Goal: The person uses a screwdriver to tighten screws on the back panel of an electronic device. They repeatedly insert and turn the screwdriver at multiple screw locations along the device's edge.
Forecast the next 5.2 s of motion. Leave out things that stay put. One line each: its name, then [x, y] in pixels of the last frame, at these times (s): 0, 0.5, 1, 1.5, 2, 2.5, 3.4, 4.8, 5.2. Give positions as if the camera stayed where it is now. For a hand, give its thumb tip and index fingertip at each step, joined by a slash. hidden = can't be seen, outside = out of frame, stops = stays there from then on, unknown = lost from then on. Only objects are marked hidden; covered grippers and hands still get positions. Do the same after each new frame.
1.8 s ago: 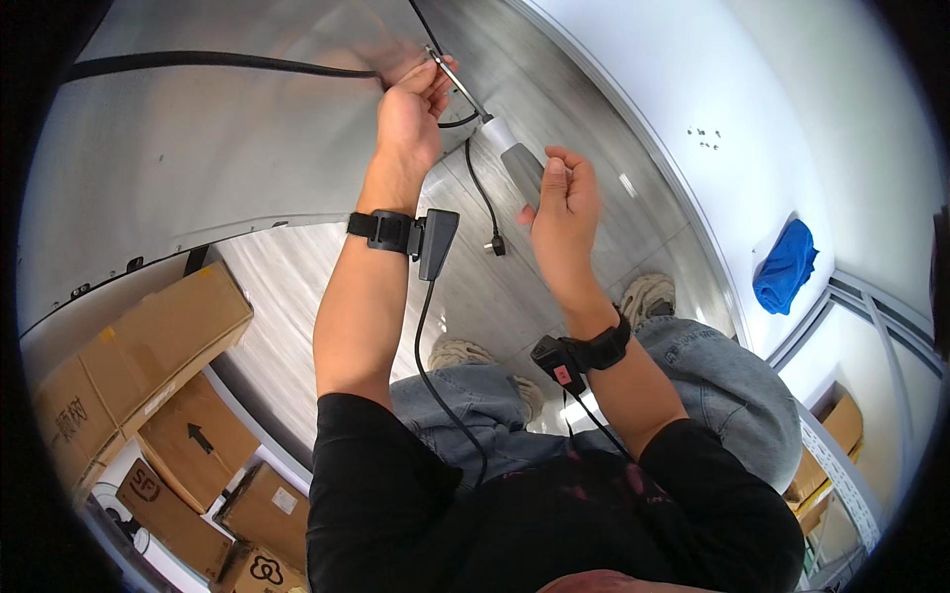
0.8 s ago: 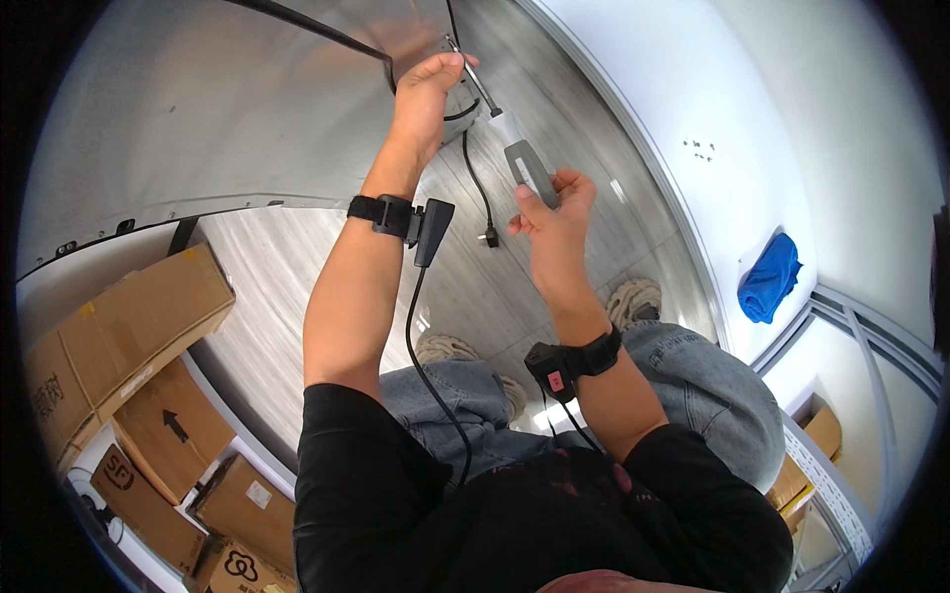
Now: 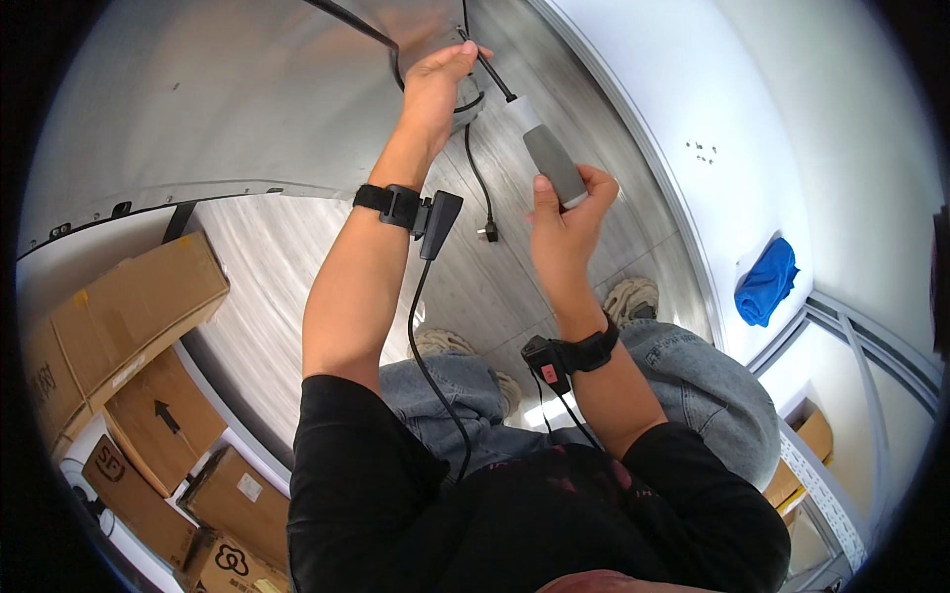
gray and white screwdriver: [527, 120] [525, 121] [522, 122] [522, 124] [511, 127] [518, 123] [519, 123] [580, 145] [664, 182]
left hand: [476, 46]/[492, 57] [473, 43]/[491, 53] [472, 43]/[487, 50] [472, 43]/[488, 49] [472, 40]/[488, 49] [472, 39]/[486, 47] [468, 40]/[481, 35] [520, 74]/[525, 70] [650, 136]/[648, 125]
right hand: [541, 175]/[574, 168] [532, 183]/[572, 170] [524, 183]/[566, 168] [536, 173]/[553, 176] [526, 164]/[545, 167] [524, 165]/[541, 161] [531, 156]/[548, 153] [586, 179]/[591, 177] [657, 211]/[659, 213]

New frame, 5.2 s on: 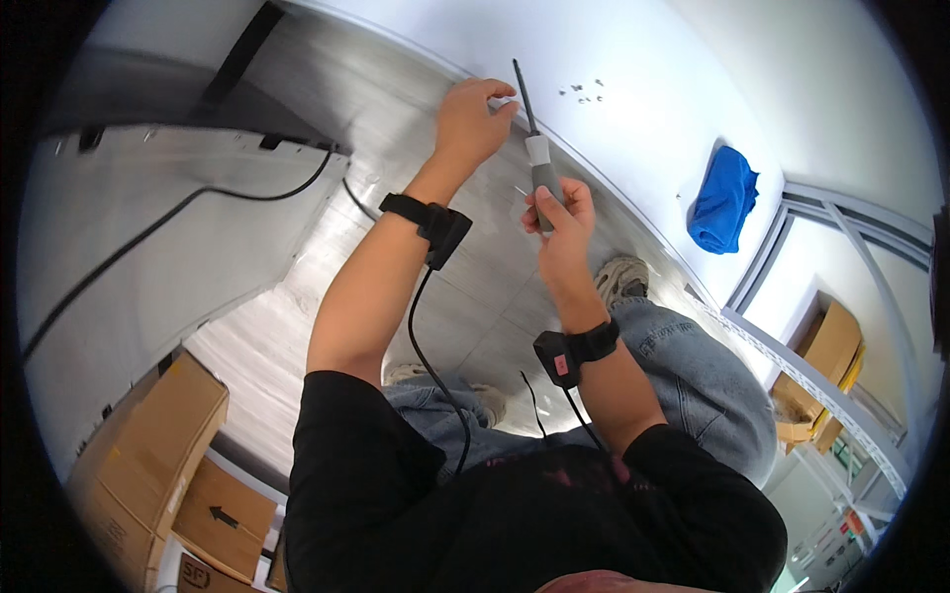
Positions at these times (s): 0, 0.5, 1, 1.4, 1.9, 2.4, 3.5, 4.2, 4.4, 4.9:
gray and white screwdriver: [539, 151] [597, 178] [572, 178] [471, 185] [416, 201] [426, 202] [392, 195] [380, 197] [377, 193] [374, 186]
small metal screw: hidden hidden hidden hidden [349, 145] [359, 150] [316, 139] [323, 143] [319, 140] [312, 141]
left hand: [510, 104]/[505, 92] [556, 95]/[549, 90] [539, 95]/[537, 90] [405, 113]/[414, 114] [336, 135]/[349, 140] [348, 137]/[360, 144] [309, 134]/[321, 136] [315, 141]/[321, 139] [315, 138]/[318, 138] [305, 143]/[311, 140]
right hand: [540, 188]/[548, 186] [591, 211]/[603, 212] [573, 214]/[583, 212] [484, 220]/[499, 210] [435, 232]/[448, 218] [447, 233]/[461, 215] [414, 222]/[423, 205] [400, 218]/[407, 210] [397, 213]/[406, 204] [398, 204]/[403, 194]

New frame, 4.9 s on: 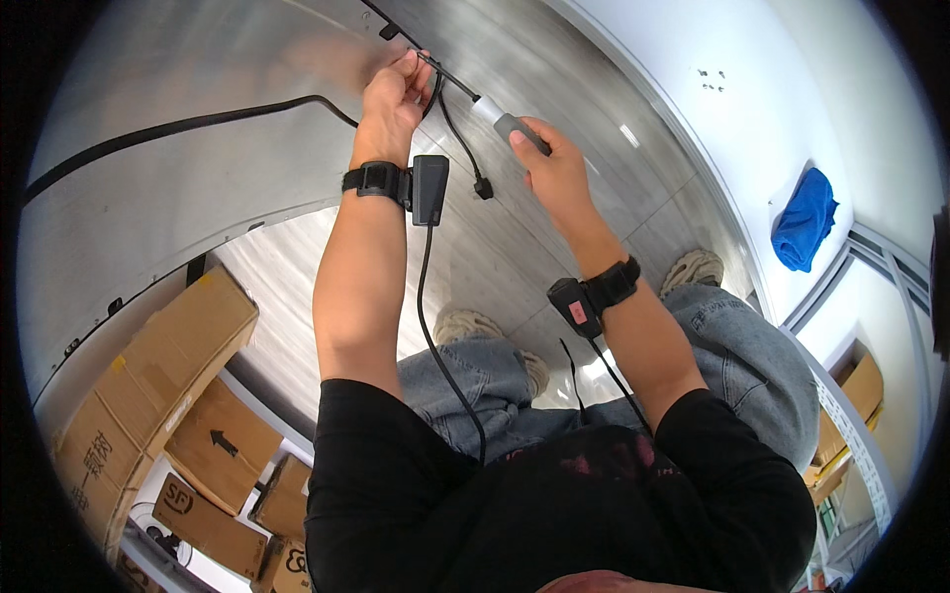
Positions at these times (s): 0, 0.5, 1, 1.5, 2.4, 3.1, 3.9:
black power cord with plug: [318, 98] [318, 98] [318, 98] [318, 98] [319, 87] [316, 83] [393, 77]
left hand: [412, 54]/[419, 53] [409, 55]/[418, 53] [409, 55]/[415, 56] [421, 56]/[422, 53] [434, 68]/[424, 59] [425, 83]/[428, 65] [473, 127]/[476, 127]
right hand: [514, 134]/[515, 127] [509, 131]/[512, 127] [504, 132]/[510, 126] [506, 146]/[530, 128] [518, 136]/[538, 137] [522, 121]/[526, 134] [533, 112]/[538, 125]

